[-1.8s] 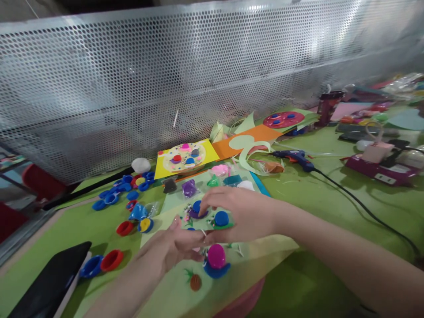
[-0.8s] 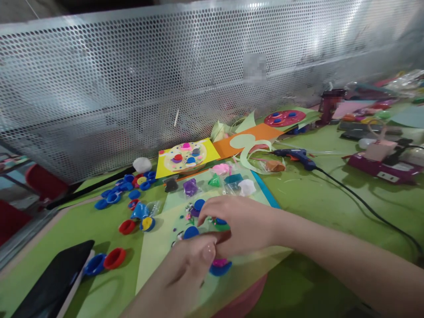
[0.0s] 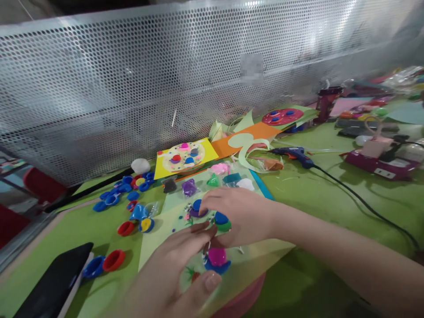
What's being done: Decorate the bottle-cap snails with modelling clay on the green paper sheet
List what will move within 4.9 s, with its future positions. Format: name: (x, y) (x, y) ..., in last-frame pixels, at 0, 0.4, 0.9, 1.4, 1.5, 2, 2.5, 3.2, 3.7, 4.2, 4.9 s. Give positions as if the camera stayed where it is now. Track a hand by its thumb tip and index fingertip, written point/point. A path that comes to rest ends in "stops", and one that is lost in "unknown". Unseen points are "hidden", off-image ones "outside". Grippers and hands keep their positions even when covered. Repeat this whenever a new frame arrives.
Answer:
thin white clay strip: (209, 245) (207, 236) (218, 235) (211, 232) (208, 230) (206, 232) hidden hidden hidden (238, 250) (239, 249)
left hand: (209, 273)/(214, 232) (217, 256)/(224, 240) (214, 245)/(218, 235) (207, 232)/(211, 234) (204, 227)/(207, 234) (202, 228)/(205, 233) (198, 217)/(208, 227) (206, 228)/(211, 243) (205, 230)/(212, 248) (205, 234)/(212, 248) (216, 265)/(228, 216)
right hand: (210, 245)/(201, 217) (212, 244)/(206, 219) (213, 238)/(207, 221) (216, 236)/(203, 219) (214, 233)/(200, 218) (210, 234)/(206, 235) (224, 219)/(222, 219) (244, 250)/(243, 256) (239, 250)/(237, 254) (237, 243)/(232, 247) (248, 240)/(236, 253)

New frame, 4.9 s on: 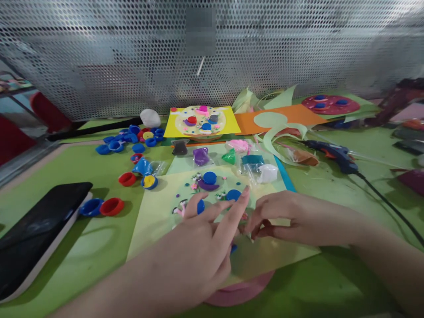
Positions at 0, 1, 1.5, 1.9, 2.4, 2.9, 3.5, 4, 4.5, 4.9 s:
left hand: (222, 247)/(249, 200) (228, 232)/(245, 186) (231, 230)/(249, 190) (233, 228)/(252, 193) (236, 224)/(254, 196) (233, 233)/(255, 204) (241, 245)/(255, 208) (245, 247)/(255, 209) (241, 251)/(259, 213) (246, 262)/(280, 222)
right hand: (264, 231)/(247, 240) (261, 236)/(244, 229) (260, 238)/(259, 240) (259, 239)/(262, 239) (259, 238)/(259, 240) (260, 236)/(258, 238) (259, 235)/(259, 236) (261, 239)/(263, 239) (258, 233)/(258, 233) (257, 214)/(264, 218)

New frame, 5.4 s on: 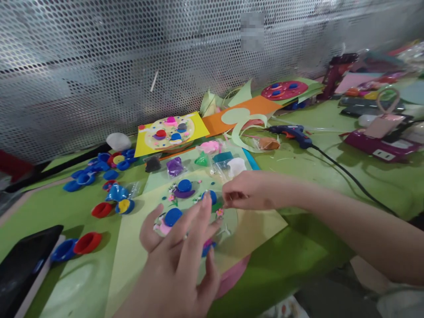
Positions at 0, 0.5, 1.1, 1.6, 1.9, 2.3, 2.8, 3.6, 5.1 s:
left hand: (206, 244)/(211, 200) (208, 246)/(222, 203) (207, 244)/(219, 200) (210, 248)/(223, 206) (213, 249)/(225, 214) (212, 250)/(231, 228) (207, 248)/(227, 227) (216, 254)/(232, 216) (167, 201)/(148, 157)
right hand: (228, 205)/(234, 206) (240, 159)/(249, 164) (230, 199)/(241, 200) (226, 218)/(239, 212) (225, 220)/(239, 213) (225, 220)/(235, 212) (223, 220)/(235, 213) (222, 202)/(238, 204) (225, 178)/(232, 183)

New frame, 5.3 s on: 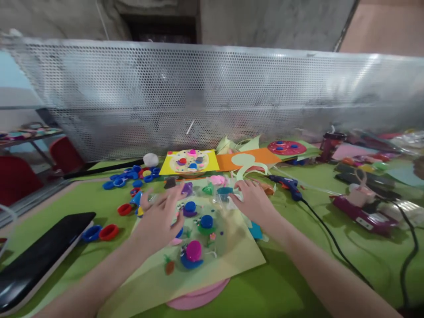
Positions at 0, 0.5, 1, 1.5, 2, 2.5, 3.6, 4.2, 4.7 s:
small plastic bag of white clay: (236, 196) (225, 202) (203, 202) (199, 208) (188, 212) (174, 218) (206, 196) (202, 210) (202, 206)
left hand: (177, 209)/(185, 184) (183, 215)/(194, 197) (182, 232)/(201, 213) (186, 223)/(192, 198) (196, 223)/(186, 191) (197, 235)/(181, 191) (188, 211)/(173, 189) (185, 210)/(189, 206) (187, 214)/(188, 216)
right hand: (232, 195)/(235, 191) (224, 206)/(230, 191) (220, 211)/(218, 195) (214, 213)/(219, 207) (210, 223)/(215, 214) (202, 229)/(211, 221) (223, 197)/(227, 193) (220, 213)/(216, 203) (221, 219)/(214, 209)

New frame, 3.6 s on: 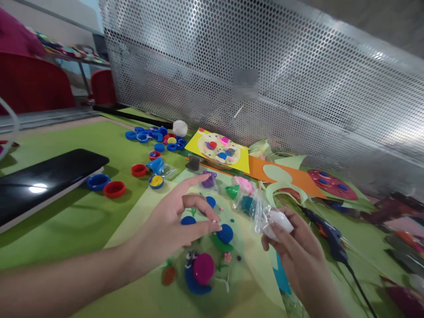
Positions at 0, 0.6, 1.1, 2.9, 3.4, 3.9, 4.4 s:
small plastic bag of white clay: (274, 222) (260, 231) (261, 221) stops
left hand: (222, 218)/(206, 175) (221, 216)/(221, 209) (220, 222)/(216, 221) (228, 256)/(230, 261) (225, 274)/(228, 266) (228, 300)/(236, 274) (231, 284)/(236, 270)
right hand: (270, 219)/(271, 214) (248, 231)/(247, 217) (247, 239)/(243, 223) (229, 255)/(232, 234) unknown

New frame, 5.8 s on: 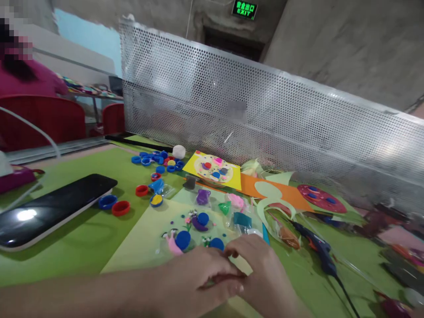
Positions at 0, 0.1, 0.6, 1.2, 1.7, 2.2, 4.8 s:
left hand: (239, 281)/(250, 284) (237, 272)/(247, 277) (224, 307)/(238, 279) (233, 307)/(238, 272) (239, 292)/(239, 277) (217, 292)/(235, 270) (222, 270)/(241, 291)
right hand: (231, 263)/(229, 260) (233, 260)/(230, 255) (228, 263)/(222, 252) (231, 258)/(223, 248) (231, 267)/(221, 250) (218, 263)/(227, 250) (226, 290)/(232, 220)

